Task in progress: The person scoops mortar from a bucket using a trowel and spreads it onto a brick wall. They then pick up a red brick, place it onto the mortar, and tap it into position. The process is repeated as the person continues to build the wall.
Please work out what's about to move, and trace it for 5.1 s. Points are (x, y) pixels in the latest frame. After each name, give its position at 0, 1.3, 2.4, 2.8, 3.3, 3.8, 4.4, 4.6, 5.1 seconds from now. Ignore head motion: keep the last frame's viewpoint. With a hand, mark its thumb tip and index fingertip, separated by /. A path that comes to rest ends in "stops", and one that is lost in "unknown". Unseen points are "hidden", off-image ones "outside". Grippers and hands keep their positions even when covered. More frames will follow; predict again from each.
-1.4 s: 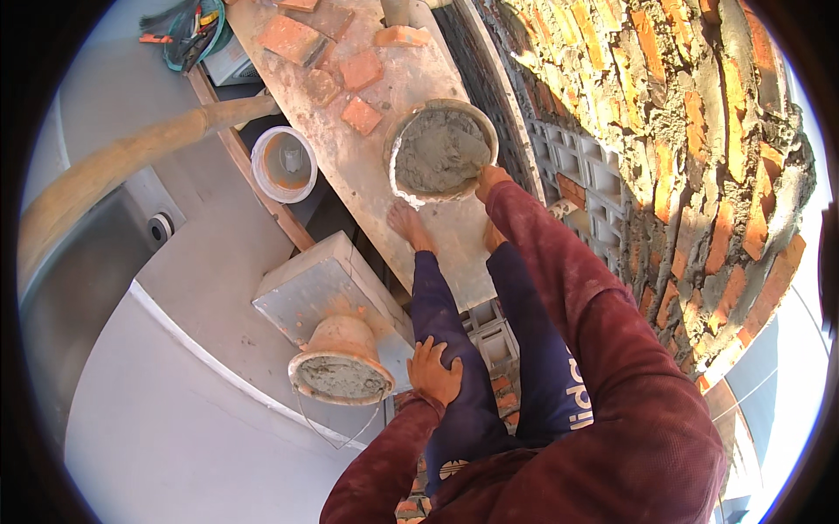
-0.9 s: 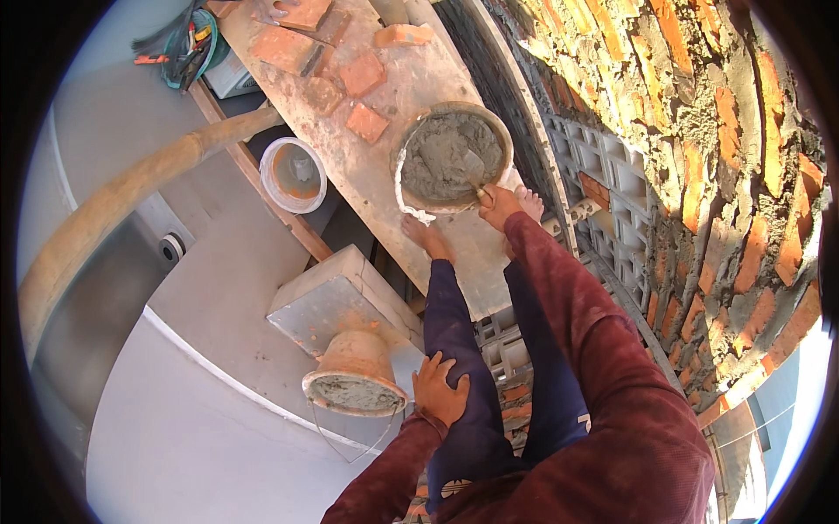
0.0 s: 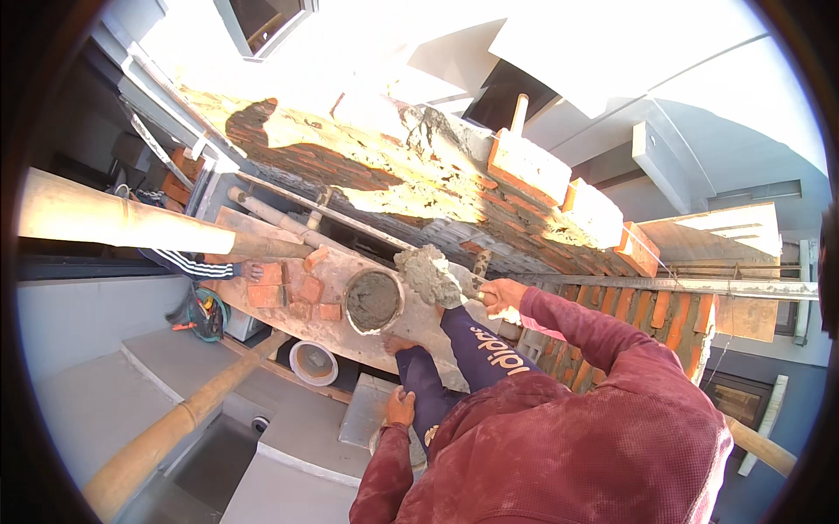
steel trowel with wooden handle: (443, 279) (367, 159) (682, 297) (447, 225) (386, 161) (405, 173) (390, 295) (392, 306) (382, 303)
left hand: (412, 395)/(402, 388) (340, 409)/(337, 408) (335, 377)/(333, 374) (328, 391)/(325, 385) (369, 451)/(361, 447) (333, 387)/(328, 381) (448, 397)/(424, 392) (452, 396)/(433, 392) (449, 398)/(431, 392)
right hand: (491, 313)/(492, 303) (371, 209)/(379, 207) (670, 314)/(658, 312) (472, 284)/(484, 277) (390, 197)/(399, 195) (410, 211)/(421, 213) (397, 288)/(400, 283) (407, 303)/(407, 296) (404, 313)/(405, 309)

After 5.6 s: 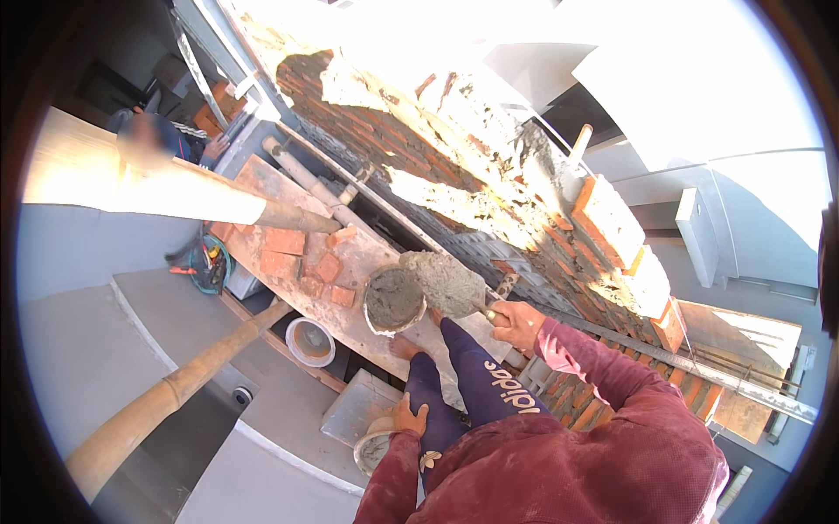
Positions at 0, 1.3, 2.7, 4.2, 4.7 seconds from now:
steel trowel with wooden handle: (456, 290) (475, 87) (431, 103) (419, 297) (401, 305)
left hand: (426, 406)/(407, 393) (350, 389)/(344, 381) (359, 405)/(349, 393) (464, 419)/(440, 407) (461, 422)/(438, 410)
right hand: (495, 332)/(506, 323) (502, 136)/(500, 103) (421, 142)/(424, 152) (429, 286)/(430, 274) (418, 317)/(417, 314)

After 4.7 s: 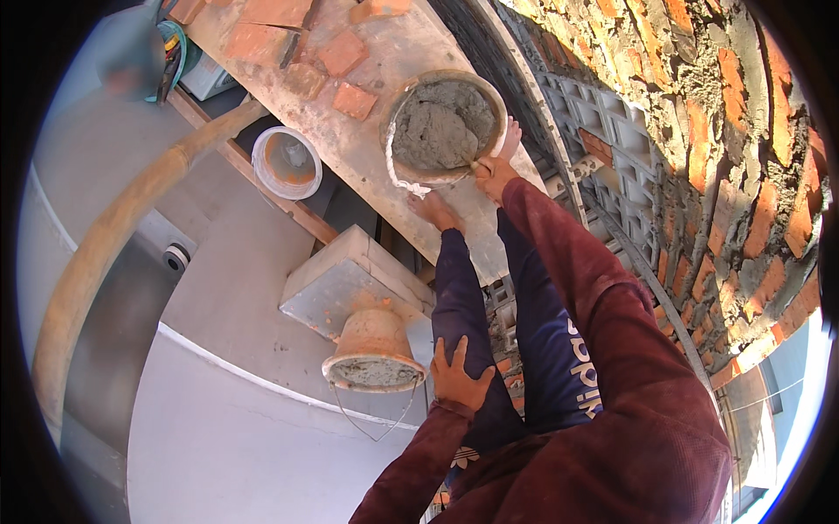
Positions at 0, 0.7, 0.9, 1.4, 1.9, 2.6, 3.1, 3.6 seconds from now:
steel trowel with wooden handle: (455, 147) (752, 387) hidden hidden hidden hidden hidden hidden
left hand: (491, 371)/(465, 340) (457, 346)/(425, 309) (411, 322)/(381, 291) (430, 335)/(409, 306) (388, 349)/(372, 322) (386, 365)/(369, 335) (367, 383)/(351, 352) (357, 365)/(339, 328)
right hand: (477, 177)/(476, 171) (720, 446)/(730, 427) unknown

